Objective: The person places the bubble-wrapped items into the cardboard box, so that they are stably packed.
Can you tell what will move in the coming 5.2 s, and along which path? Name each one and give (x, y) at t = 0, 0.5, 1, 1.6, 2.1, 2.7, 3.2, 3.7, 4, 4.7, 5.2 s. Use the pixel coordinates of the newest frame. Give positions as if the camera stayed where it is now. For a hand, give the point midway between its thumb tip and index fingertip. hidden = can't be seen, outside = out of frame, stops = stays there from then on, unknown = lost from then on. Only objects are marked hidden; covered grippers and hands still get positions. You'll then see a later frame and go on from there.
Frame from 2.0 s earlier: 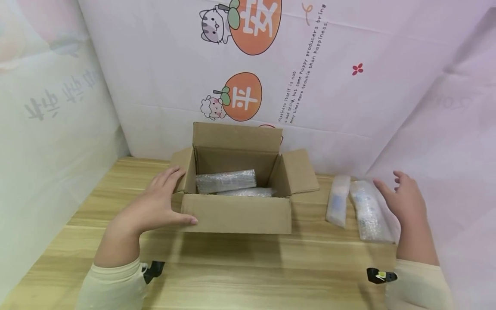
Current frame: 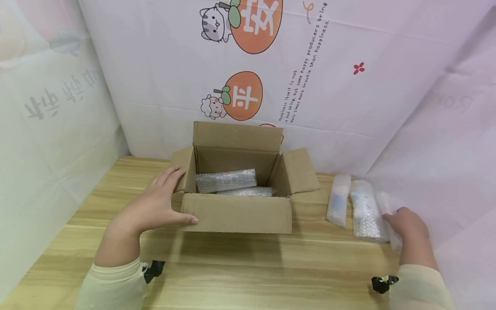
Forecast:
pinkish bubble-wrapped tube: (390, 219) (388, 220) (390, 216) (390, 203) (381, 185) (359, 164) (329, 149) (299, 142) (280, 144) (248, 161) (240, 168)
right hand: (396, 214) (394, 214) (397, 207) (393, 190) (380, 171) (352, 150) (324, 142) (299, 140) (282, 144) (251, 162) (242, 169)

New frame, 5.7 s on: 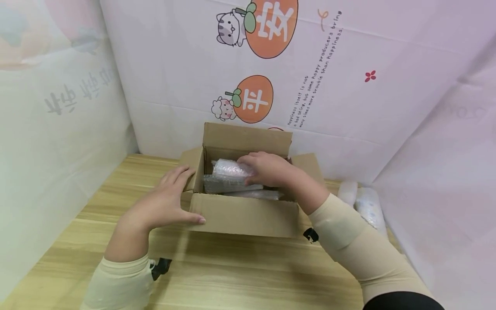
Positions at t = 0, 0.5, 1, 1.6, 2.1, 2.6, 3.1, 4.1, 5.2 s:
pinkish bubble-wrapped tube: (244, 172) (244, 190) stops
large white bubble-wrapped bottle: (370, 212) (370, 212) (370, 212) (370, 212) (370, 212) (370, 212) (370, 212) (370, 214) (379, 197)
right hand: (246, 175) (249, 171) (269, 155) (324, 141) (377, 152) (389, 182) (382, 201) (376, 208) (379, 187)

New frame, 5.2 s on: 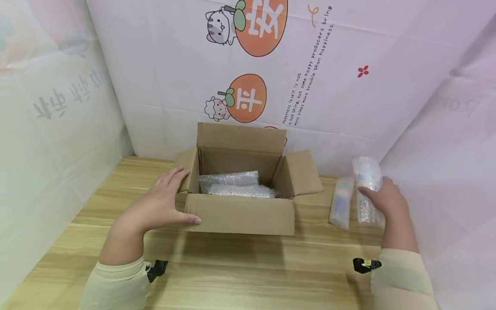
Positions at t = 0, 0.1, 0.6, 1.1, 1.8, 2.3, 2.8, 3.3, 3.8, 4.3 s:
large white bubble-wrapped bottle: (370, 191) (370, 189) (365, 176) (356, 164) (335, 146) (311, 140) (281, 144) (255, 152) (247, 165) (244, 169)
right hand: (376, 183) (376, 181) (372, 166) (362, 154) (342, 138) (317, 134) (286, 135) (258, 146) (248, 160) (244, 166)

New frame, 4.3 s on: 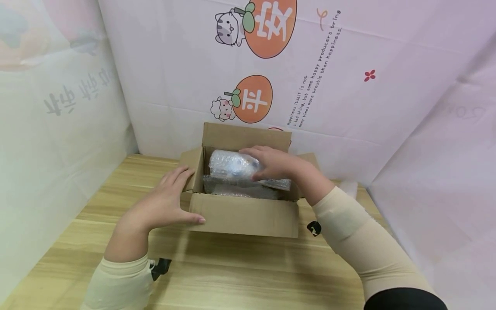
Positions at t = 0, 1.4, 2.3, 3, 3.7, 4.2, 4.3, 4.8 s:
large white bubble-wrapped bottle: (249, 170) (250, 182) stops
slim bubble-wrapped item with blue label: (349, 189) (349, 189) (349, 189) (349, 189) (347, 207) (348, 206) (349, 206) (353, 192)
right hand: (249, 166) (295, 138) (370, 153) (361, 184) (353, 198) (355, 200) (355, 199) (359, 185)

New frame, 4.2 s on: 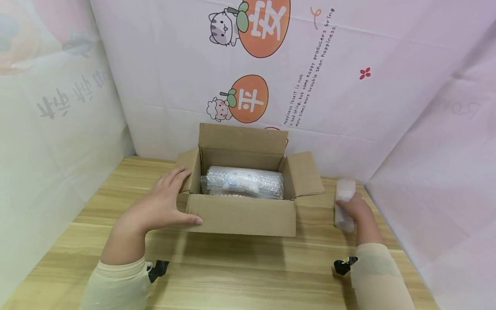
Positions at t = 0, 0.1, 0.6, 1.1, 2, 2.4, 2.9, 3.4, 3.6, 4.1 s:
slim bubble-wrapped item with blue label: (345, 205) (346, 204) (350, 191) (352, 169) (318, 133) (280, 138) (251, 153) (242, 177) (242, 182) (244, 194)
right hand: (352, 198) (352, 197) (356, 183) (359, 162) (325, 132) (289, 136) (259, 153) (248, 176) (247, 181) (252, 179)

